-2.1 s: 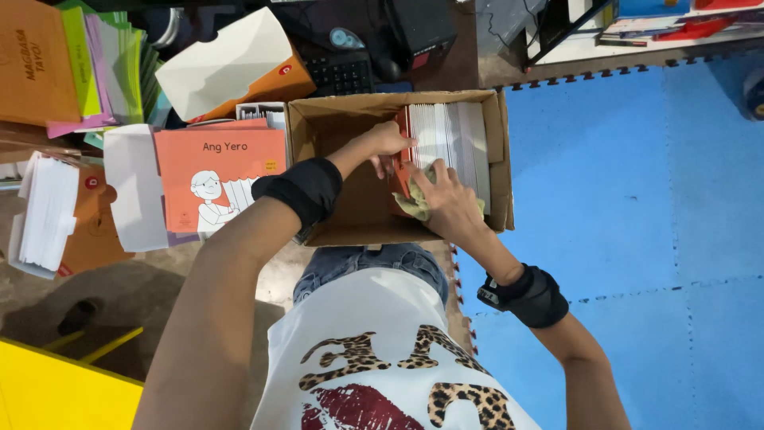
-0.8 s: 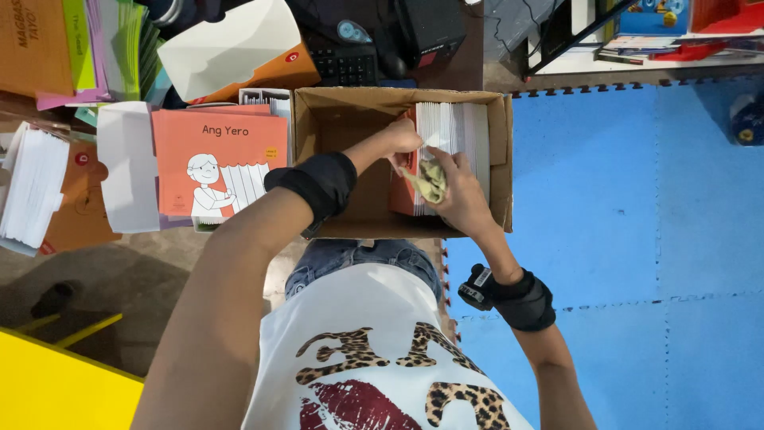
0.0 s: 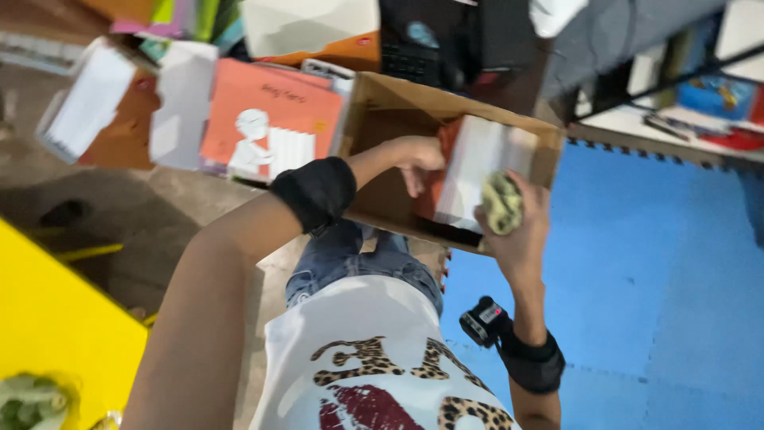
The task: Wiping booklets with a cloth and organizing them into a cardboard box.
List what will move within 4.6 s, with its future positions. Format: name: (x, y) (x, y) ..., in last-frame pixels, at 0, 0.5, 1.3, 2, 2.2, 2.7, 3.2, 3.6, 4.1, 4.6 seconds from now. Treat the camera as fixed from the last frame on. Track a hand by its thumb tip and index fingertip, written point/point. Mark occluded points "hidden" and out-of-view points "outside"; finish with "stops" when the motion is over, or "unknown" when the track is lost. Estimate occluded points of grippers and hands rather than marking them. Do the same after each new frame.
yellow-green cloth: (501, 203) (462, 232) (201, 121) (187, 155) (212, 112) (227, 115) (288, 166) (299, 144) (120, 167) (152, 141)
orange Ang Yero booklet: (439, 170) (425, 187) stops
orange Ang Yero booklet: (272, 122) (298, 134) (221, 136) (135, 112) (115, 150) (105, 146) (73, 144) (111, 164) (160, 131) (211, 172)
left hand: (442, 168)/(434, 174) (281, 132)/(241, 94) (208, 177)/(223, 119) (155, 181)/(152, 107) (178, 201)/(183, 136) (161, 212)/(163, 141) (131, 179)/(73, 94) (125, 174)/(147, 111) (166, 188)/(163, 126) (181, 199)/(202, 164)
right hand: (475, 213)/(505, 175) (438, 233)/(471, 202) (189, 145)/(208, 105) (191, 183)/(163, 146) (205, 128)/(208, 91) (209, 128)/(235, 92) (238, 173)/(292, 123) (252, 160)/(289, 106) (139, 193)/(113, 143) (138, 160)/(129, 122)

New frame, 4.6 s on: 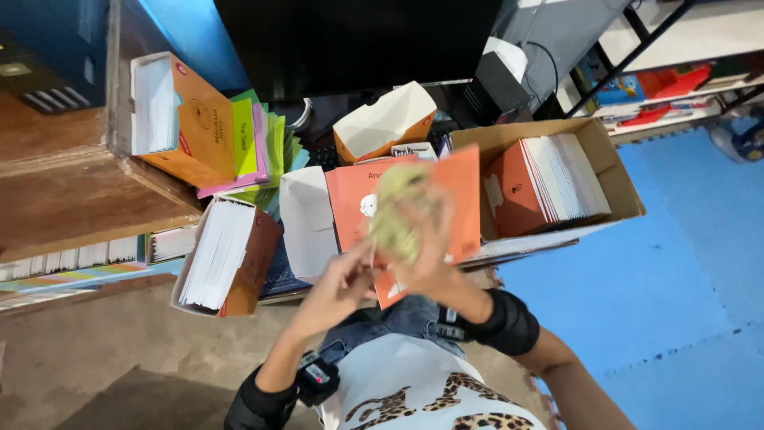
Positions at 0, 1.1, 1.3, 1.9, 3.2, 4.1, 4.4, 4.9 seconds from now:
yellow-green cloth: (400, 213) (698, 158) (643, 175) (551, 183) (570, 196) (581, 167) (523, 163) (389, 184)
orange Ang Yero booklet: (434, 222) (613, 127) (599, 152) (537, 178) (504, 198) (525, 185) stops
orange Ang Yero booklet: (362, 205) (362, 205) (362, 205) (362, 205) (362, 205) (371, 215) (398, 212) (381, 186)
left hand: (372, 276)/(380, 240) (558, 109)/(566, 46) (602, 145)/(552, 152) (510, 182)/(509, 196) (504, 195)/(490, 190) (346, 240)/(305, 228) (370, 239)/(347, 209) (321, 209)/(328, 188)
right hand: (377, 239)/(395, 201) (663, 166)/(683, 145) (623, 180)/(634, 167) (545, 190)/(548, 176) (562, 202)/(565, 187) (565, 171)/(582, 143) (527, 154)/(535, 135) (389, 211)/(381, 174)

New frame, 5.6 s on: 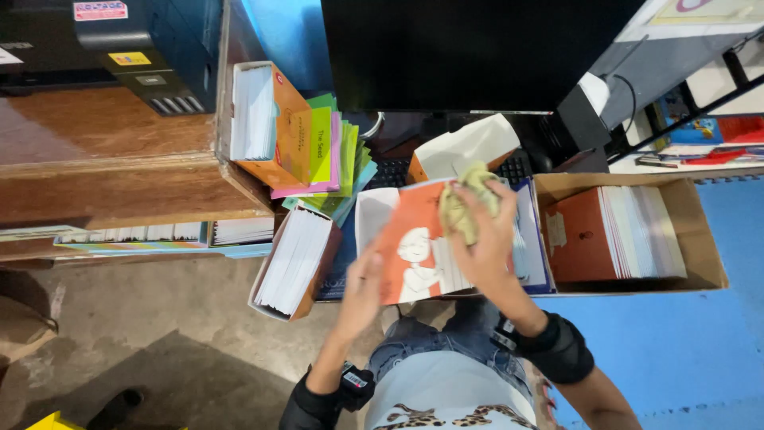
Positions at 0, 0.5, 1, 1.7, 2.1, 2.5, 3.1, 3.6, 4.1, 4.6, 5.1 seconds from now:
yellow-green cloth: (467, 202) (490, 207) (476, 234) (492, 284) (575, 258) (440, 263) (423, 286) (467, 254) (634, 240) (733, 256) (639, 274)
orange Ang Yero booklet: (427, 241) (430, 247) (426, 253) (445, 242) (482, 286) (465, 252) (452, 251) (485, 288) (593, 282) (731, 212) (673, 219)
left hand: (378, 254)/(386, 229) (372, 260)/(381, 232) (361, 258)/(374, 229) (390, 243)/(409, 212) (412, 289)/(417, 242) (415, 299)/(421, 246) (399, 302)/(406, 255) (425, 315)/(437, 270) (464, 296)/(488, 260) (641, 170)/(660, 145) (581, 211)/(581, 204)
right hand: (450, 226)/(455, 193) (466, 223)/(473, 200) (456, 254)/(455, 237) (468, 300)/(470, 277) (529, 262)/(548, 219) (439, 281)/(444, 250) (417, 307)/(417, 281) (449, 273)/(467, 245) (593, 259)/(633, 236) (704, 271)/(726, 245) (632, 301)/(632, 271)

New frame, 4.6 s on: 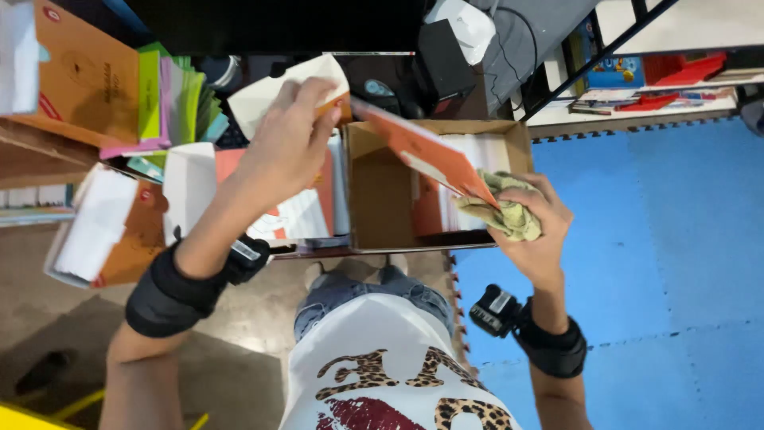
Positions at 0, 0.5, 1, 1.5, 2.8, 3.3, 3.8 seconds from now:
yellow-green cloth: (506, 207) (451, 227) (453, 224) (452, 219) (451, 211) (456, 208) (459, 208)
orange Ang Yero booklet: (427, 155) (408, 169) (386, 164) (406, 183) stops
left hand: (337, 108)/(345, 77) (391, 162)/(405, 154) (372, 160)/(373, 154) (409, 196)/(407, 195) (410, 193)/(410, 185) (423, 197)/(416, 191) (431, 201)/(412, 191)
right hand: (483, 223)/(498, 195) (444, 256)/(438, 225) (444, 238)/(443, 214) (436, 229)/(439, 206) (440, 217)/(444, 198) (447, 212)/(451, 196) (448, 211)/(453, 195)

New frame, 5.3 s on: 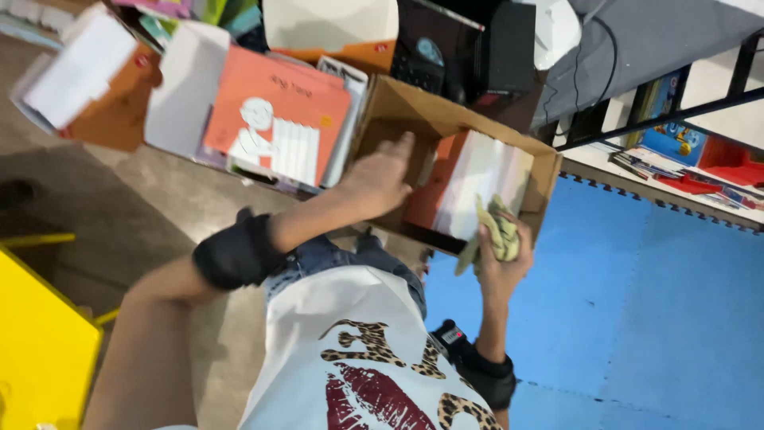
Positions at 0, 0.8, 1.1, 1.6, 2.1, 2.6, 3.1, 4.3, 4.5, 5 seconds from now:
yellow-green cloth: (498, 232) (356, 163) (232, 88) (205, 83) (231, 100) (276, 121) (337, 125) (249, 151) (274, 124) (333, 158)
orange Ang Yero booklet: (277, 117) (225, 116) (275, 125) (232, 126) (187, 123) (209, 122) (254, 127) (227, 106) (242, 173) (254, 158)
left hand: (401, 196)/(403, 135) (199, 119)/(199, 66) (220, 110)/(243, 91) (163, 97)/(212, 79) (124, 101)/(184, 77) (119, 129)/(180, 110) (161, 185)/(192, 187) (169, 141)/(191, 95) (213, 194)/(254, 159) (193, 166)/(198, 122)
right hand: (481, 227)/(500, 217) (340, 161)/(363, 149) (212, 105)/(242, 70) (180, 103)/(211, 61) (212, 107)/(234, 69) (259, 127)/(278, 101) (318, 140)/(323, 114) (230, 157)/(232, 141) (249, 136)/(269, 120) (306, 162)/(334, 142)

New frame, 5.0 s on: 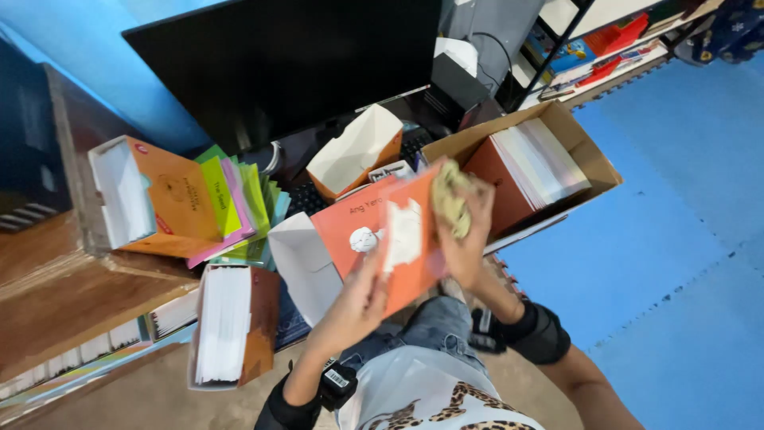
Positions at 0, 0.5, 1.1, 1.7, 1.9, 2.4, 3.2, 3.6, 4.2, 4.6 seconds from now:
yellow-green cloth: (451, 198) (525, 132) (587, 149) (524, 179) (534, 171) (523, 178) (525, 170) (526, 167) (515, 179) (513, 179)
orange Ang Yero booklet: (411, 239) (449, 131) (528, 152) (481, 173) (461, 189) (454, 200) stops
left hand: (386, 275)/(383, 237) (427, 175)/(406, 135) (513, 161)/(482, 149) (473, 185)/(474, 194) (461, 175)/(462, 189) (462, 174)/(447, 181) (457, 178)/(452, 178) (462, 173)/(460, 176) stops
right hand: (435, 217)/(445, 188) (514, 159)/(530, 123) (582, 165)/(571, 136) (524, 188)/(514, 162) (536, 180)/(524, 156) (528, 194)/(516, 165) (522, 182)/(522, 154) (523, 180)/(523, 153) (526, 203)/(513, 165) (524, 204)/(510, 165)

